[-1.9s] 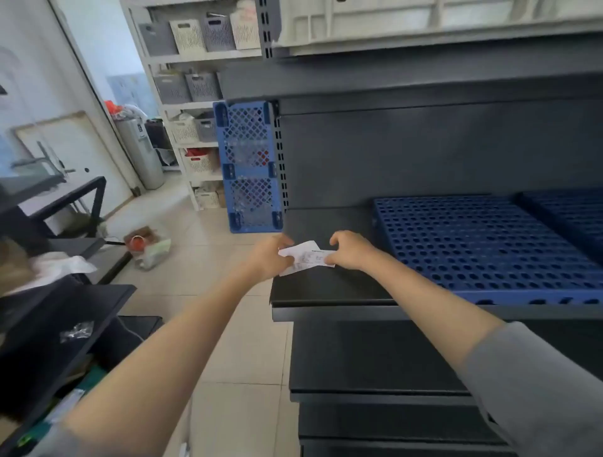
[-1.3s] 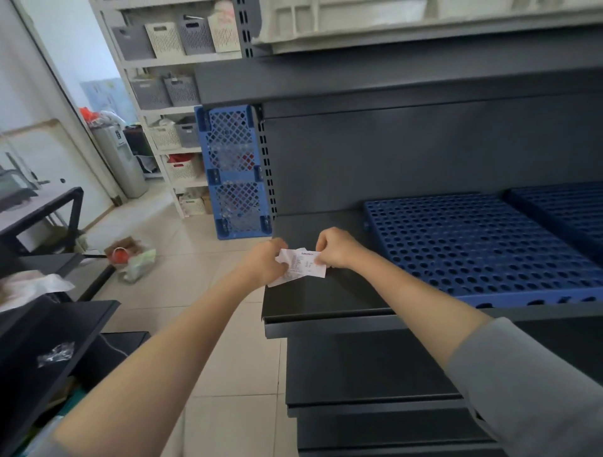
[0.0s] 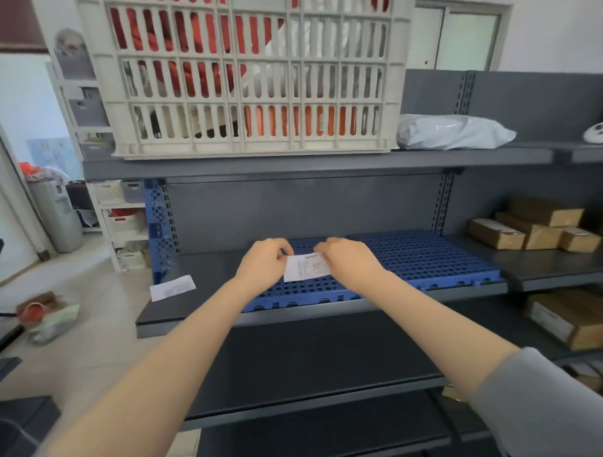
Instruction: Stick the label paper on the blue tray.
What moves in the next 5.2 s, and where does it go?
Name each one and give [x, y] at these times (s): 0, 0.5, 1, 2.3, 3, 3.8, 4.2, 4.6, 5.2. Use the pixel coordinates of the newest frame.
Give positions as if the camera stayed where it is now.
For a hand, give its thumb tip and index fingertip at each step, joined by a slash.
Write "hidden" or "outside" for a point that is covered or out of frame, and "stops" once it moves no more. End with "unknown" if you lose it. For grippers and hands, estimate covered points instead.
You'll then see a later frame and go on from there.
narrow white paper label: [306, 267] [311, 273] [307, 281] stops
square white paper label: [172, 287] [172, 287] [172, 287] [172, 287] [176, 290] [189, 260] [279, 250] [415, 248] [499, 239]
left hand: [280, 254]/[292, 257] [287, 262]/[297, 265] [293, 276]/[290, 266] [129, 305]/[127, 284] [155, 283]/[160, 280] [169, 244]/[177, 244] [259, 228]/[267, 229] [388, 218]/[398, 222] [477, 214]/[485, 219]
right hand: [332, 258]/[317, 248] [338, 270]/[323, 256] [319, 275]/[322, 255] [189, 288]/[189, 263] [181, 276]/[188, 274] [205, 240]/[205, 241] [298, 229]/[297, 226] [434, 225]/[428, 223] [518, 221]/[511, 221]

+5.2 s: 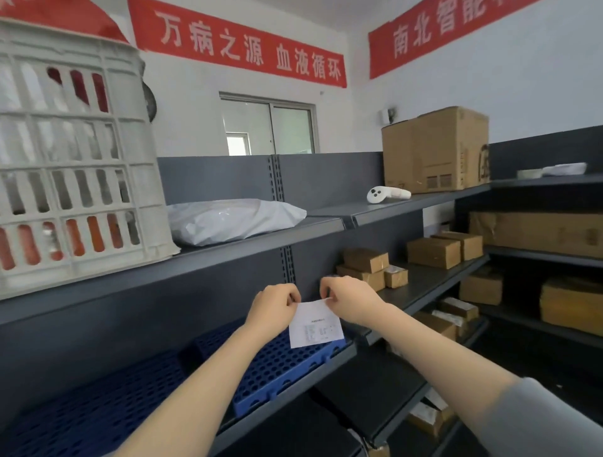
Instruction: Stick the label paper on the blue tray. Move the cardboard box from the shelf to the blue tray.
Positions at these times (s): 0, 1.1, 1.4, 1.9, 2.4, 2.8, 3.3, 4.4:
square white paper label: [315, 323] [275, 358] stops
left hand: [292, 299]/[301, 301] [270, 340]/[254, 323] [291, 317]/[271, 293] [362, 280]/[346, 259] [504, 274]/[475, 256] [544, 258]/[523, 241] [504, 245]/[490, 231] [458, 235]/[435, 234]
right hand: [328, 296]/[323, 296] [287, 334]/[271, 316] [298, 314]/[288, 287] [382, 275]/[375, 250] [514, 271]/[503, 250] [582, 262]/[572, 242] [534, 248]/[526, 233] [461, 242]/[456, 233]

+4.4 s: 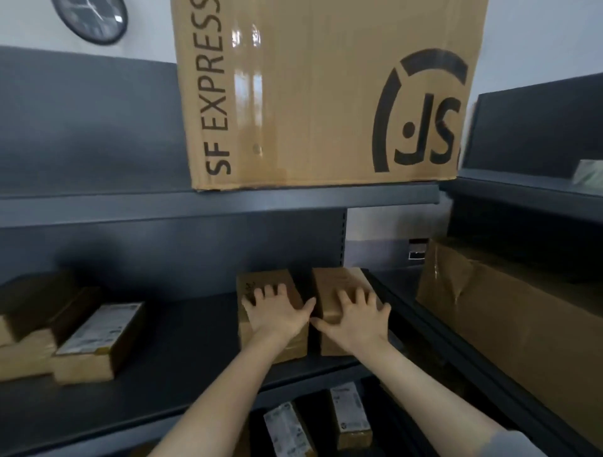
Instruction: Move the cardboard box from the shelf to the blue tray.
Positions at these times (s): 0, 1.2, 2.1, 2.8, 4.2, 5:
brown cardboard box with handwriting: [271, 311] [110, 345] hidden hidden hidden hidden
brown cardboard box with side label: [344, 306] [229, 321] hidden hidden outside outside
left hand: [314, 296]/[280, 277] [171, 327]/[110, 293] unknown
right hand: [312, 317]/[340, 286] [191, 346]/[217, 288] unknown

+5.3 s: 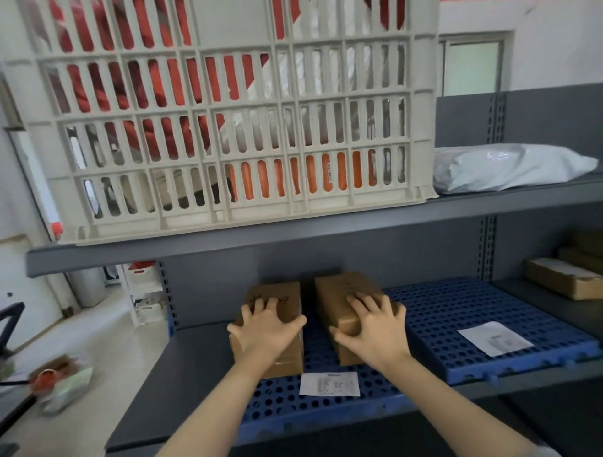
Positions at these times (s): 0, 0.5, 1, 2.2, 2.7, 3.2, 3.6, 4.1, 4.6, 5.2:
brown cardboard box with handwriting: [269, 327] [266, 334] [270, 339] stops
left hand: [302, 313]/[275, 293] [310, 304]/[283, 280] [487, 314]/[433, 273] outside outside outside outside outside outside outside
right hand: [332, 328]/[348, 298] [347, 317]/[362, 280] [547, 328]/[565, 278] outside outside outside outside outside outside outside

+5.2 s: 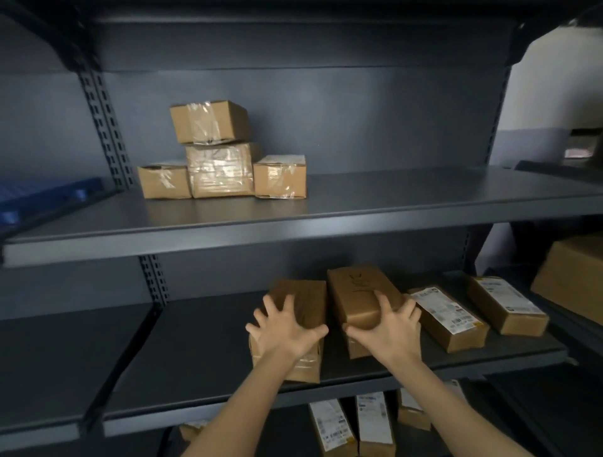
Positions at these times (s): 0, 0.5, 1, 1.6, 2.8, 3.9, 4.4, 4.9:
brown cardboard box with shiny tape: [290, 328] [118, 388] hidden hidden outside outside outside outside
brown cardboard box with scribbled mark: [367, 307] [257, 316] outside hidden outside outside outside outside
left hand: [325, 324]/[290, 290] [160, 369]/[113, 345] unknown
right hand: [343, 323]/[378, 288] [222, 354]/[264, 290] outside unknown

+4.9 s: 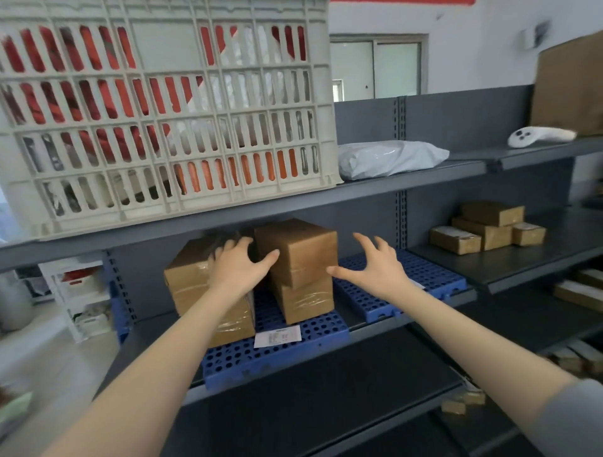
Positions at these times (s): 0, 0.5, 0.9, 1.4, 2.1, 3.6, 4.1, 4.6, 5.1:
left hand: [277, 248]/[250, 236] [373, 247]/[335, 228] outside/[570, 242] outside outside outside outside outside outside/[586, 281]
right hand: [328, 267]/[354, 231] [432, 270]/[457, 221] outside outside outside outside outside outside outside

